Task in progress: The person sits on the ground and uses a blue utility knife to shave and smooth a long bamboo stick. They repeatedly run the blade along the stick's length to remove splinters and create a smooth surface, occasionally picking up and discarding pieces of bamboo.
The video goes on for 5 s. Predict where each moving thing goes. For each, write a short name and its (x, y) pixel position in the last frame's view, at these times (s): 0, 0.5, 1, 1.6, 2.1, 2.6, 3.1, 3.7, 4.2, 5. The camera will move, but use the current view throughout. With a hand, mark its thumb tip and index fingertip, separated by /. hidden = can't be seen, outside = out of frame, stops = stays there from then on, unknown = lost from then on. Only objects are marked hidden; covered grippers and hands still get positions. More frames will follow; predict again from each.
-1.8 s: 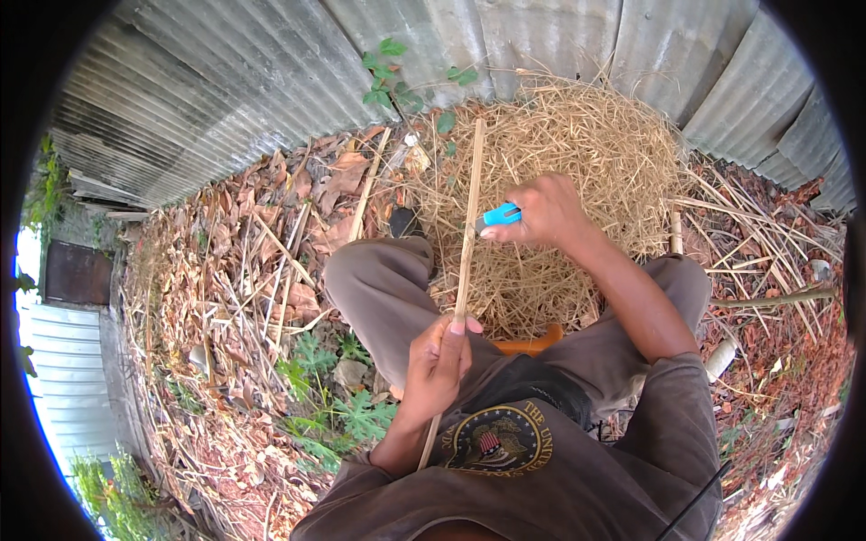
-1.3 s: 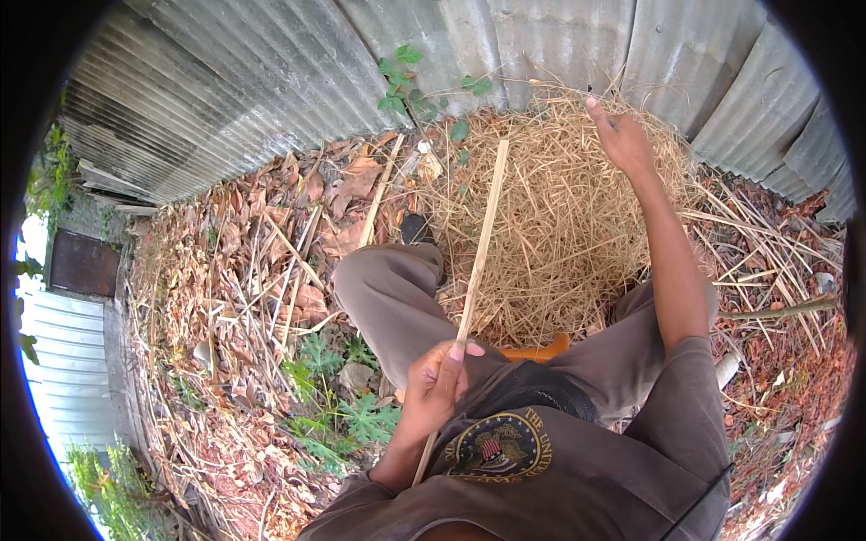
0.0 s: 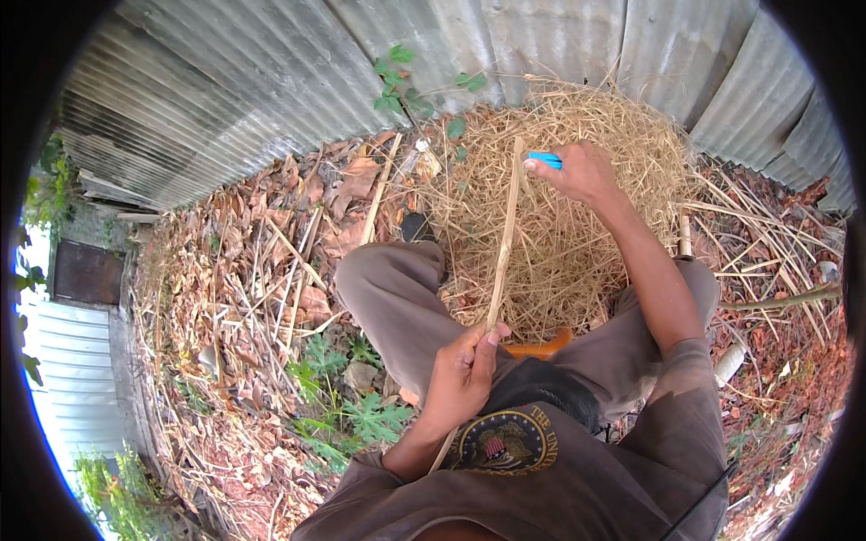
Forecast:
long bamboo stick: (495, 306) (471, 300) (473, 298) (546, 358) (463, 290) (517, 311) (475, 287) (489, 295) (530, 317) (482, 289)
blue utility knife: (545, 161) (556, 163) (511, 223) (591, 114) (509, 227) (581, 120) (516, 235) (547, 172) (612, 105) (531, 200)
left hand: (494, 335)/(504, 332) (471, 333)/(472, 307) (474, 339)/(476, 321) (517, 400)/(525, 379) (462, 322)/(464, 300) (500, 360)/(502, 338) (456, 313)/(484, 301) (467, 328)/(495, 320) (490, 367)/(523, 365) (466, 327)/(489, 313)
right hand: (521, 174)/(558, 179) (530, 164)/(572, 192) (492, 240)/(537, 232) (567, 102)/(599, 140) (489, 249)/(532, 235) (560, 108)/(597, 146) (498, 250)/(536, 237) (522, 184)/(561, 187) (587, 96)/(612, 139) (509, 222)/(545, 204)

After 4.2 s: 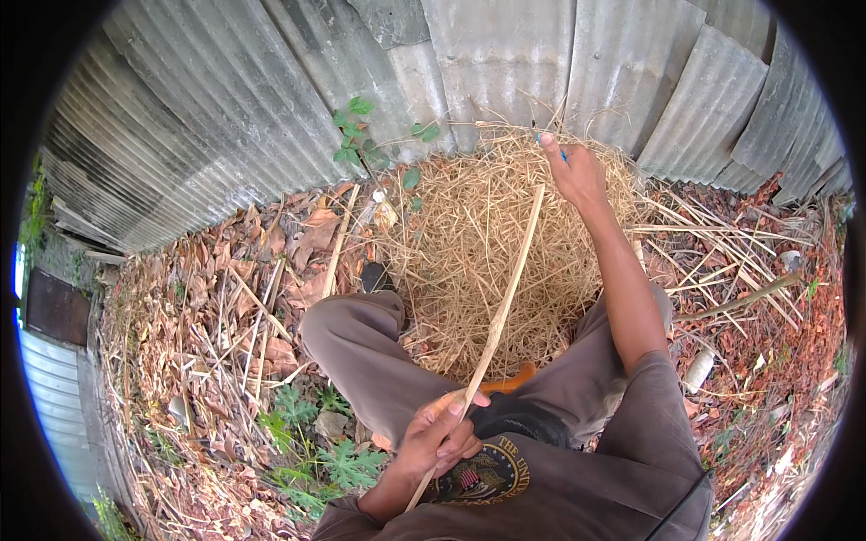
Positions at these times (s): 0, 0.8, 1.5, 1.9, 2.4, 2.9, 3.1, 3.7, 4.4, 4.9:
long bamboo stick: (487, 354) (440, 333) (447, 349) (429, 341) (455, 349) (427, 331) (436, 328) (430, 329) (432, 333) (437, 336)
blue utility knife: (555, 149) (481, 246) (498, 203) (508, 216) (507, 195) (471, 268) (474, 249) (500, 238) (473, 275) (482, 242)
left hand: (454, 403)/(485, 398) (428, 369)/(449, 354) (433, 386)/(457, 374) (421, 380)/(434, 358) (447, 389)/(464, 366) (422, 370)/(431, 349) (436, 375)/(441, 350) (432, 368)/(429, 342) (433, 380)/(424, 350) (436, 384)/(428, 356)
right hand: (531, 144)/(556, 181) (462, 269)/(495, 249) (479, 215)/(512, 209) (488, 217)/(520, 226) (484, 209)/(522, 219) (453, 282)/(487, 269) (460, 248)/(498, 244) (475, 254)/(509, 248) (458, 282)/(500, 261) (458, 265)/(503, 255)

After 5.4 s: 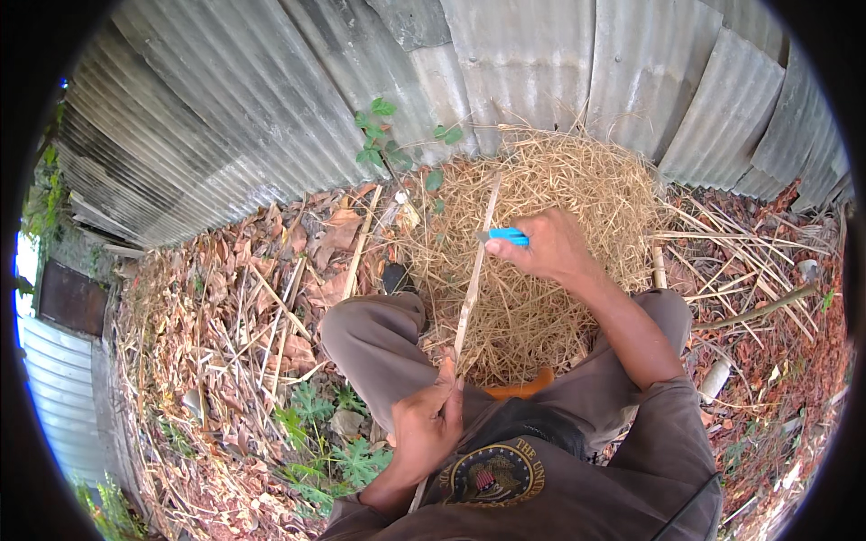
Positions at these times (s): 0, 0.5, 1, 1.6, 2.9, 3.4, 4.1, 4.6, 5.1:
long bamboo stick: (460, 337) (459, 345) (488, 363) (458, 345) (461, 335) (474, 357) (491, 347) (464, 294) (467, 310)
blue utility knife: (509, 238) (507, 253) (585, 159) (495, 265) (496, 273) (532, 209) (567, 178) (506, 252) (497, 271)
left hand: (456, 385)/(453, 357) (458, 384)/(454, 358) (473, 411)/(473, 389) (454, 379)/(462, 356) (446, 369)/(470, 352) (457, 388)/(484, 376) (482, 359)/(498, 349) (455, 368)/(460, 350) (456, 390)/(453, 371)
right hand: (486, 252)/(527, 251) (487, 267)/(524, 261) (552, 156)/(580, 189) (476, 278)/(518, 269) (480, 276)/(518, 268) (510, 218)/(545, 228) (546, 161)/(547, 188) (487, 265)/(520, 255) (481, 282)/(525, 265)

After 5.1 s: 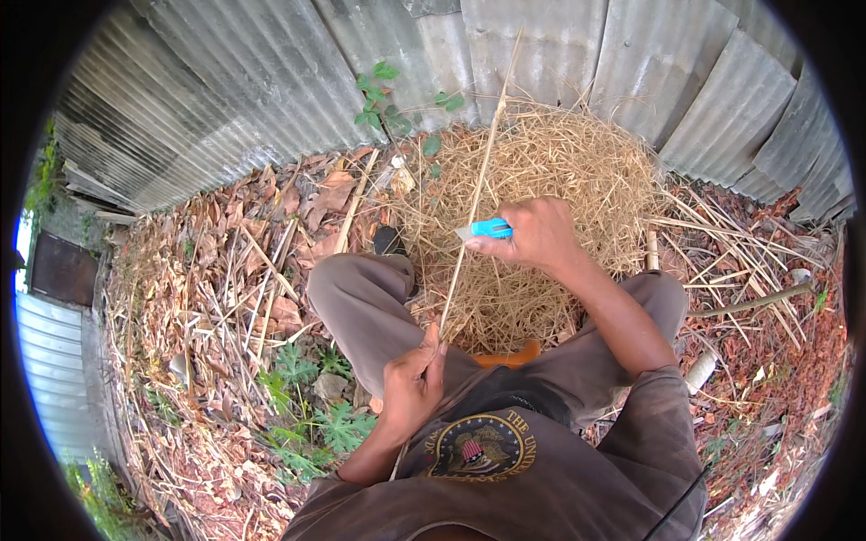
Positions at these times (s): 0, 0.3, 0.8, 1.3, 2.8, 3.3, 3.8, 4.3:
long bamboo stick: (457, 268) (450, 281) (449, 282) (456, 281) (457, 258) (474, 278) (443, 275) (458, 245)
blue utility knife: (490, 230) (487, 225) (480, 254) (503, 208) (488, 242) (534, 157) (577, 145) (495, 224)
left hand: (442, 351)/(440, 330) (436, 366)/(435, 347) (431, 364)/(429, 339) (439, 360)/(441, 348) (436, 310)/(466, 304) (447, 347)/(470, 340) (426, 346)/(440, 329) (446, 322)/(457, 302)
right hand: (474, 239)/(519, 227) (475, 228)/(518, 226) (461, 267)/(503, 253) (479, 234)/(520, 212) (473, 247)/(516, 235) (507, 167)/(546, 182) (559, 137)/(582, 166) (476, 245)/(518, 224)

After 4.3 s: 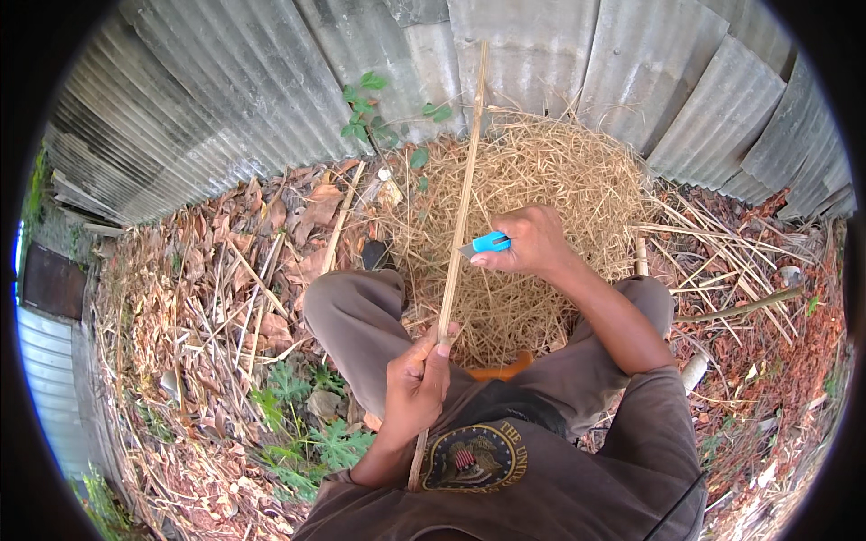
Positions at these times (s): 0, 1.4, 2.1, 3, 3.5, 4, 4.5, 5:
long bamboo stick: (453, 268) (451, 256) (454, 262) (440, 285) (433, 264) (444, 265) (441, 277) (458, 311)
blue utility knife: (490, 243) (485, 235) (489, 202) (514, 190) (461, 263) (488, 209) (472, 242) (506, 198)
left hand: (444, 346)/(454, 324) (440, 325)/(444, 300) (441, 354)/(438, 332) (430, 349)/(436, 330) (430, 338)/(424, 317) (432, 348)/(427, 325) (430, 368)/(428, 342) (421, 399)/(429, 382)
right hand: (471, 266)/(512, 242) (467, 249)/(505, 240) (467, 218)/(509, 214) (493, 203)/(535, 193) (448, 285)/(494, 261) (459, 238)/(505, 231) (457, 245)/(505, 237) (595, 112)/(606, 151)

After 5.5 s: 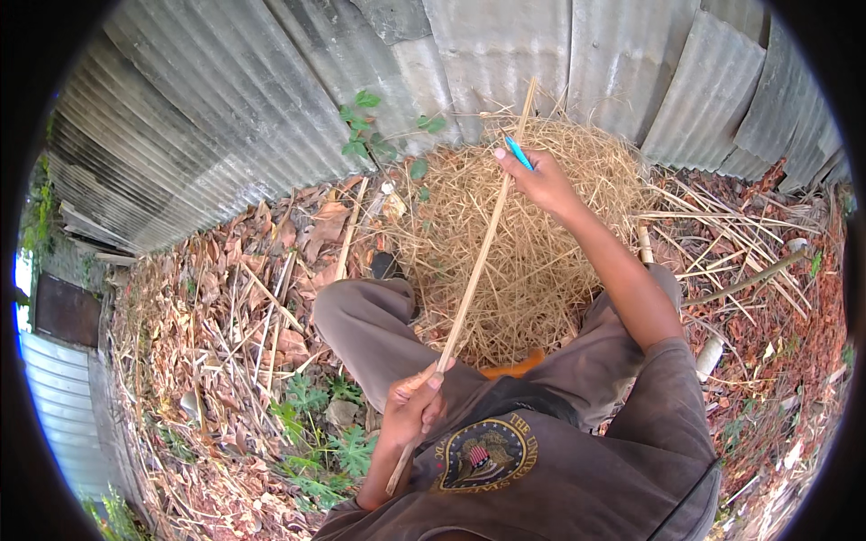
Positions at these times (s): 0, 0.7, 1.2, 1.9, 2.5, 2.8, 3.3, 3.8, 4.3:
long bamboo stick: (470, 292) (442, 290) (475, 215) (418, 218) (457, 187) (450, 186) (450, 188) (434, 204) (435, 210)
blue utility knife: (520, 154) (516, 158) (495, 192) (486, 210) (498, 183) (474, 228) (468, 231) (461, 249) (463, 248)
left hand: (433, 377)/(450, 362) (430, 351)/(444, 335) (480, 292)/(481, 273) (371, 219)/(373, 179) (444, 252)/(463, 264) (449, 254)/(454, 250) (448, 269)/(437, 248) (436, 278)/(428, 258) (439, 290)/(427, 270)
right hand: (495, 157)/(509, 181) (496, 155)/(515, 180) (465, 193)/(470, 207) (501, 210)/(497, 210) (493, 193)/(487, 172) (459, 247)/(491, 229) (457, 239)/(496, 216) (447, 269)/(488, 249) (450, 257)/(488, 230)

